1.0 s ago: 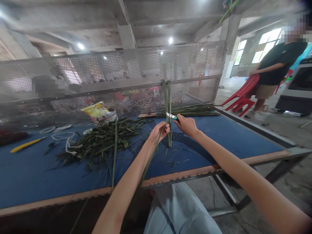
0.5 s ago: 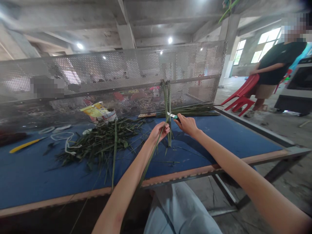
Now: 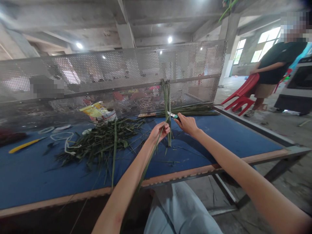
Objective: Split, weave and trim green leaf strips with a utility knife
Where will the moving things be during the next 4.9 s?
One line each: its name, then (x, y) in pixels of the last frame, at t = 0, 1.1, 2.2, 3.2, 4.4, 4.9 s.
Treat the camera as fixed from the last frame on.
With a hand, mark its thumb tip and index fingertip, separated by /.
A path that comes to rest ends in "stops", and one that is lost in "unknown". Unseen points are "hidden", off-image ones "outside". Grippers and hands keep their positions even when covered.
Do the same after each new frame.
green and black utility knife: (177, 117) (186, 117) (182, 120) (180, 129) (181, 129) (183, 128)
long green leaf strip: (147, 168) (160, 170) (152, 170) (145, 169) stops
left hand: (167, 122)/(164, 126) (175, 127)/(175, 132) (171, 124)/(169, 129) (166, 123)/(163, 128) stops
right hand: (175, 119)/(178, 117) (179, 114)/(182, 119) (176, 115)/(176, 121) (172, 121)/(174, 129) stops

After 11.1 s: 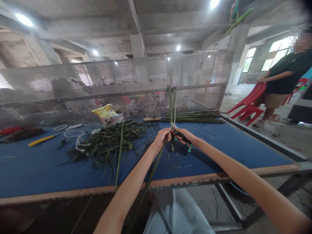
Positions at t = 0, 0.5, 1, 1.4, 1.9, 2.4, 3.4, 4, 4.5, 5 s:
green and black utility knife: (182, 136) (183, 136) (187, 130) (187, 129) (187, 129) (187, 129) (184, 132) stops
long green leaf strip: (151, 176) (152, 174) (155, 172) (155, 172) (158, 174) (154, 172) (154, 175) (154, 173) (161, 175) (152, 175)
left hand: (172, 128)/(172, 133) (175, 129)/(174, 133) (177, 128)/(177, 134) (177, 129)/(177, 135) (177, 130)/(177, 136) (177, 131)/(177, 136) (176, 130)/(177, 136) (176, 130)/(176, 134) (177, 131)/(177, 134) (175, 128)/(174, 134)
right hand: (174, 128)/(175, 135) (175, 127)/(177, 135) (179, 124)/(183, 129) (179, 124)/(185, 131) (178, 126)/(184, 130) (178, 126)/(181, 129) (176, 130)/(180, 133) (177, 127)/(183, 132) (177, 127)/(184, 133) (177, 126)/(178, 131)

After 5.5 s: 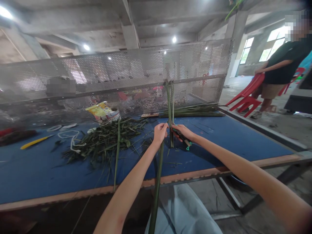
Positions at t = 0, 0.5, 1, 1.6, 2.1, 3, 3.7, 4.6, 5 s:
green and black utility knife: (181, 135) (181, 135) (181, 134) (181, 134) (181, 133) (182, 128) (182, 132) stops
right hand: (171, 126)/(172, 131) (171, 125)/(174, 131) (172, 123)/(174, 130) (173, 123)/(175, 130) (174, 123)/(175, 130) (176, 119)/(177, 124) (175, 121)/(175, 128) stops

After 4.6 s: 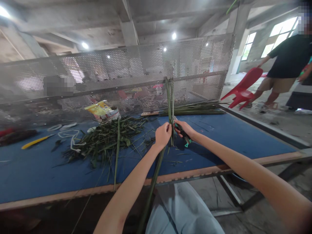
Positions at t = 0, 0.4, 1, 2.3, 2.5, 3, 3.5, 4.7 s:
green and black utility knife: (182, 131) (182, 131) (182, 131) (182, 131) (183, 131) (185, 126) stops
left hand: (172, 125)/(171, 131) (172, 125)/(171, 131) (172, 125)/(172, 131) (173, 126)/(173, 119) (173, 125)/(173, 120) (173, 125)/(174, 118) stops
right hand: (174, 120)/(175, 128) (174, 120)/(176, 127) (174, 120)/(175, 128) (174, 120)/(177, 129) (174, 121)/(177, 129) (176, 119)/(180, 124) stops

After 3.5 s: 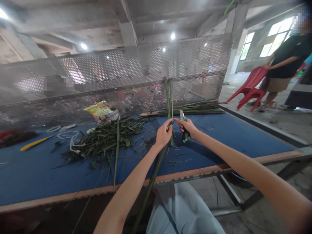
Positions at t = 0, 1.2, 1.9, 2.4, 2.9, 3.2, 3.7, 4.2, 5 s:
green and black utility knife: (185, 125) (184, 125) (184, 125) (184, 126) (182, 132) stops
left hand: (173, 125)/(174, 119) (173, 126)/(175, 119) (173, 125)/(174, 120) (173, 123)/(173, 120) (170, 124)/(171, 120) (170, 125)/(171, 120) (171, 126)/(172, 120) (171, 126)/(171, 121) (171, 126)/(172, 126)
right hand: (175, 119)/(182, 125) (174, 120)/(181, 125) (174, 120)/(182, 124) (176, 117)/(178, 123) (174, 121)/(174, 127) stops

